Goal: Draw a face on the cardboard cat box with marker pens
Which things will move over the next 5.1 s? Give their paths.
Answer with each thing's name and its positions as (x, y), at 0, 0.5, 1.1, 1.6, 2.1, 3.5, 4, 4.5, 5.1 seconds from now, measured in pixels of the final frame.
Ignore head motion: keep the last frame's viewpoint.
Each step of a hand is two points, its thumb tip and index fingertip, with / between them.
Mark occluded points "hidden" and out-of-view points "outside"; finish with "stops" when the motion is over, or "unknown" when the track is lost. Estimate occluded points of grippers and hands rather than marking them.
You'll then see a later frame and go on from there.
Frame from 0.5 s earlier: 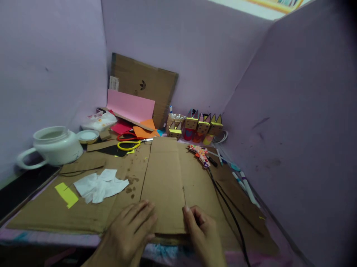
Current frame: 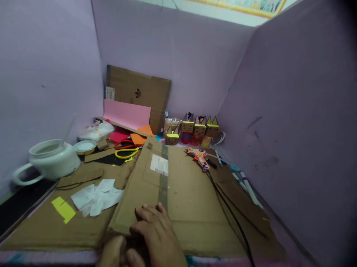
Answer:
creased cardboard strip with label and tape: (148, 182) (156, 190) (155, 191) (146, 190) (146, 189) (147, 189) hidden hidden (158, 185)
right hand: (130, 249)/(131, 233) (164, 259)/(165, 219) outside/(164, 233) (173, 199)/(175, 179) (175, 199)/(177, 193) (221, 218)/(217, 220) (201, 187)/(199, 196) (250, 248)/(243, 232) (170, 231)/(162, 226)

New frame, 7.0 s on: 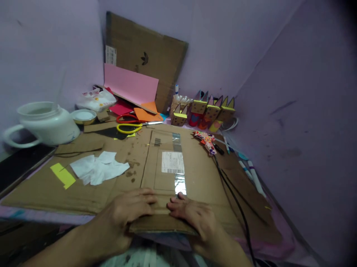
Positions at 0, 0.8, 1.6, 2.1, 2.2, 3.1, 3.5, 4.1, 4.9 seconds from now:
creased cardboard strip with label and tape: (165, 178) (167, 165) (167, 168) (166, 170) (164, 183) (167, 163) (166, 163) (163, 194) (166, 149)
left hand: (138, 221)/(157, 220) (155, 185)/(158, 183) (150, 185)/(155, 177) (147, 197)/(152, 190) (139, 209)/(149, 206) (153, 175)/(157, 169) (154, 182)/(157, 172) (146, 193)/(158, 191) (158, 157)/(155, 157)
right hand: (184, 229)/(168, 219) (178, 203)/(176, 183) (177, 188)/(175, 186) (179, 190)/(176, 190) (182, 210)/(175, 208) (173, 177)/(170, 174) (173, 178)/(170, 170) (174, 201)/(167, 195) (167, 159)/(167, 159)

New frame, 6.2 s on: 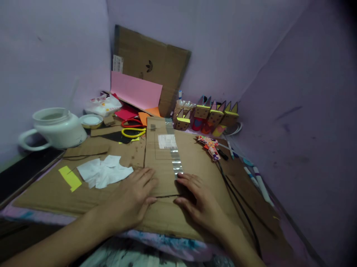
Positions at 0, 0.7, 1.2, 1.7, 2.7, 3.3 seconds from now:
creased cardboard strip with label and tape: (162, 156) (163, 159) (165, 156) (164, 172) (167, 174) (168, 175)
left hand: (150, 193)/(159, 183) (146, 190)/(156, 194) (157, 174)/(155, 179) (143, 208)/(143, 211) (133, 196)/(157, 189) (134, 189)/(153, 186)
right hand: (176, 198)/(175, 182) (174, 191)/(169, 194) (171, 179)/(175, 183) (178, 209)/(176, 217) (190, 197)/(176, 196) (197, 199)/(182, 196)

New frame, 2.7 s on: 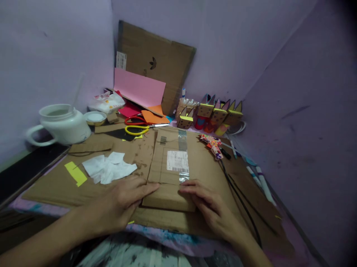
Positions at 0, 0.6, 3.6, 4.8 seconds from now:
creased cardboard strip with label and tape: (170, 172) (172, 173) (168, 163) (163, 155)
left hand: (137, 193)/(161, 187) (138, 186)/(157, 184) (142, 181)/(149, 186) (144, 178)/(147, 184)
right hand: (193, 195)/(180, 194) (200, 198)/(185, 194) (191, 179)/(187, 181) (158, 190)/(155, 172)

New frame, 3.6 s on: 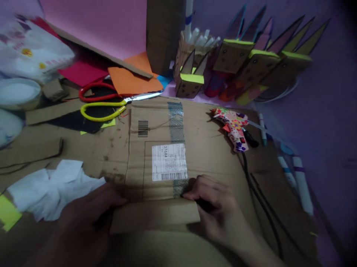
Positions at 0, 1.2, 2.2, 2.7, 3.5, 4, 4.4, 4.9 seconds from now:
creased cardboard strip with label and tape: (157, 169) (146, 163) (154, 178) (162, 165) (154, 117) (163, 118) (171, 111) (168, 117)
left hand: (112, 209)/(125, 214) (116, 202)/(121, 214) (110, 206)/(123, 215) (107, 209)/(129, 211) (130, 151)/(137, 137) (127, 161)/(142, 145) (139, 182)/(139, 147) (134, 164)/(138, 137)
right hand: (192, 199)/(185, 204) (140, 218)/(137, 185) (200, 176)/(192, 164) (188, 187)/(185, 171) (186, 164)/(165, 149) (184, 165)/(172, 154) (188, 164)/(175, 155) (184, 171)/(171, 149)

